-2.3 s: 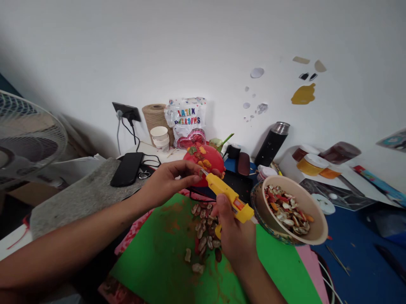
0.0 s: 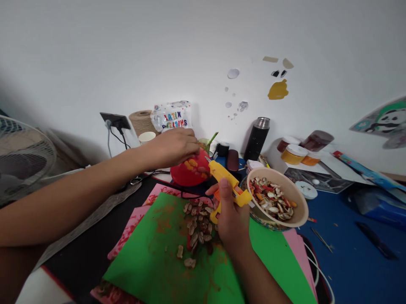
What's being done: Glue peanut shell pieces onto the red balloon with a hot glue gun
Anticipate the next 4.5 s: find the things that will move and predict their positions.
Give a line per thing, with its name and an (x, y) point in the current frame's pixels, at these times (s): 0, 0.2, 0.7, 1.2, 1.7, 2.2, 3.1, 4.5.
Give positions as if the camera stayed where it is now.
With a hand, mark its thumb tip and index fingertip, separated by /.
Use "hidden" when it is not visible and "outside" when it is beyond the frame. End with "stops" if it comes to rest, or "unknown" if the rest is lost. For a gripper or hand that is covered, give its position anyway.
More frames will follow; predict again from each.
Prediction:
left hand: (196, 151)/(193, 158) (195, 153)/(193, 160) (192, 154)/(192, 161) (196, 155)/(194, 159) (189, 142)/(190, 144) (155, 114)/(139, 124) (190, 212)/(194, 215) (201, 194)/(202, 191)
right hand: (223, 174)/(207, 195) (222, 174)/(206, 195) (217, 175)/(203, 194) (215, 176)/(203, 194) (219, 176)/(204, 193) (227, 175)/(212, 191) (213, 177)/(206, 194) (203, 178)/(206, 194)

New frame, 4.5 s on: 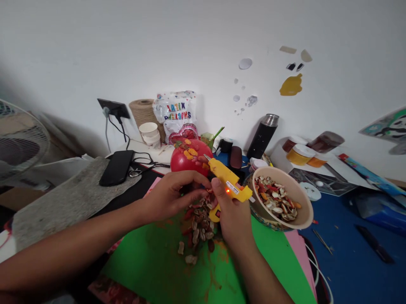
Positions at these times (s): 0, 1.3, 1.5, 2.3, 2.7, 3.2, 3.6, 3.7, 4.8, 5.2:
yellow hot glue gun: (228, 179) (234, 179) (231, 180) (246, 175) (241, 176) (249, 175) (254, 175) (252, 174) (241, 177) (237, 177)
left hand: (205, 191)/(207, 189) (217, 203)/(215, 201) (217, 198)/(207, 206) (94, 92)/(86, 115) (157, 122)/(137, 145) unknown
right hand: (211, 175)/(211, 192) (212, 175)/(214, 185) (209, 178)/(211, 189) (229, 167)/(227, 180) (224, 171)/(222, 182) (231, 167)/(227, 181) (238, 165)/(231, 179) (237, 165)/(230, 180) (226, 170)/(220, 182) (221, 171)/(220, 182)

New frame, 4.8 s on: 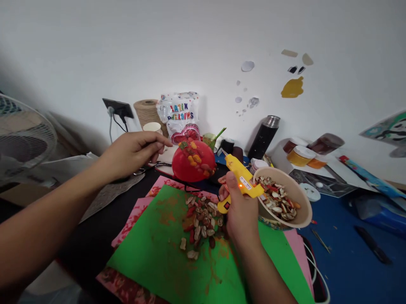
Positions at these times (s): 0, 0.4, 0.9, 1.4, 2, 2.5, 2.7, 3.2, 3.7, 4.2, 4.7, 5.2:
peanut shell piece: hidden hidden hidden hidden (220, 186) (221, 182) (219, 181) (217, 177) (216, 176) (204, 157) (217, 185) (222, 201)
left hand: (163, 144)/(170, 147) (160, 144)/(151, 150) (158, 155)/(165, 141) (160, 135)/(164, 138) (222, 190)/(222, 176) (220, 182)/(220, 183) (216, 180)/(217, 182) (226, 180)/(218, 178) (224, 182)/(221, 176) (206, 159)/(202, 157) (222, 192)/(216, 185) (226, 208)/(219, 201)
right hand: (227, 170)/(222, 181) (223, 170)/(221, 181) (220, 172)/(220, 182) (218, 172)/(218, 184) (224, 171)/(222, 181) (225, 171)/(223, 181) (223, 172)/(222, 192) (220, 172)/(218, 178) (218, 172)/(217, 179) (237, 171)/(216, 185) (243, 170)/(219, 175) (255, 168)/(223, 172)

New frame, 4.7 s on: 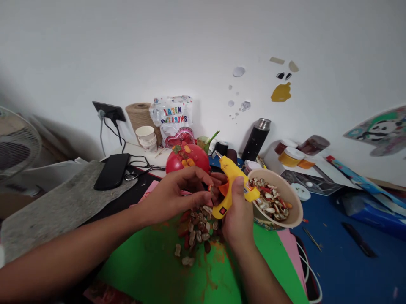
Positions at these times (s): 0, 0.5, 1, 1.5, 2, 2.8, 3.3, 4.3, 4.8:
yellow hot glue gun: (237, 177) (241, 177) (246, 174) (230, 180) (223, 184) stops
peanut shell piece: (211, 189) (216, 204) (197, 162) (193, 156) (193, 158) (194, 158) (195, 160) (196, 162) (197, 163)
left hand: (216, 195)/(210, 189) (220, 212)/(213, 205) (203, 165)/(196, 163) (195, 158)/(192, 154) (196, 161)/(193, 156) (196, 161)/(193, 157) (197, 163)/(193, 157) (198, 166)/(195, 161) (200, 168)/(195, 162)
right hand: (236, 173)/(213, 178) (247, 171)/(217, 175) (256, 168)/(224, 178) (229, 178)/(209, 198) (222, 186)/(204, 205) (218, 182)/(210, 207) stops

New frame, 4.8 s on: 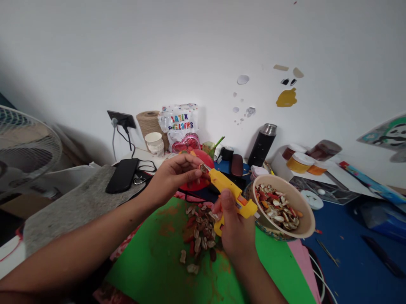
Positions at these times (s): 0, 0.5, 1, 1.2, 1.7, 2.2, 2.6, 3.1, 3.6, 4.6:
yellow hot glue gun: (230, 189) (229, 189) (226, 190) (226, 191) (225, 191) (225, 191) (225, 190) (225, 191) (224, 189) (248, 183)
peanut shell piece: (202, 168) (203, 169) (203, 169) (202, 168) (200, 166) (198, 164) (197, 162) (197, 163) (196, 161) (196, 154)
left hand: (205, 173)/(201, 167) (205, 173)/(201, 168) (206, 172)/(201, 168) (205, 172)/(200, 167) (204, 171)/(199, 165) (202, 169)/(197, 164) (200, 167)/(195, 162) (201, 167)/(196, 162) (201, 167)/(194, 161) (197, 157)/(194, 150)
right hand: (224, 187)/(217, 214) (223, 189)/(216, 215) (222, 189)/(214, 216) (221, 189)/(215, 217) (220, 189)/(214, 217) (219, 188)/(213, 217) (220, 188)/(214, 216) (221, 186)/(214, 215) (218, 187)/(213, 215) (249, 176)/(228, 200)

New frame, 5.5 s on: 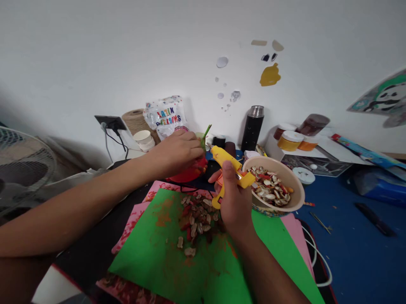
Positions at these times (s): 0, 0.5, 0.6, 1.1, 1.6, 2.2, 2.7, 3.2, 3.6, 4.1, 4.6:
red balloon with glued shells: (187, 168) (187, 168) (187, 168) (187, 168) (187, 168) (187, 161) (186, 158) stops
left hand: (198, 158)/(197, 162) (199, 159)/(194, 163) (199, 160)/(194, 164) (195, 160)/(191, 163) (197, 158)/(191, 159) (188, 175)/(180, 136) (186, 170)/(173, 135) (181, 165)/(167, 133) (172, 158)/(162, 140) (187, 170)/(171, 142) (182, 166)/(169, 143)
right hand: (228, 155)/(213, 183) (224, 158)/(209, 181) (223, 157)/(208, 181) (219, 159)/(207, 184) (219, 160)/(204, 181) (224, 159)/(210, 180) (221, 159)/(209, 181) (220, 159)/(209, 180) (222, 159)/(209, 181) (219, 160)/(208, 180) (215, 161)/(207, 181)

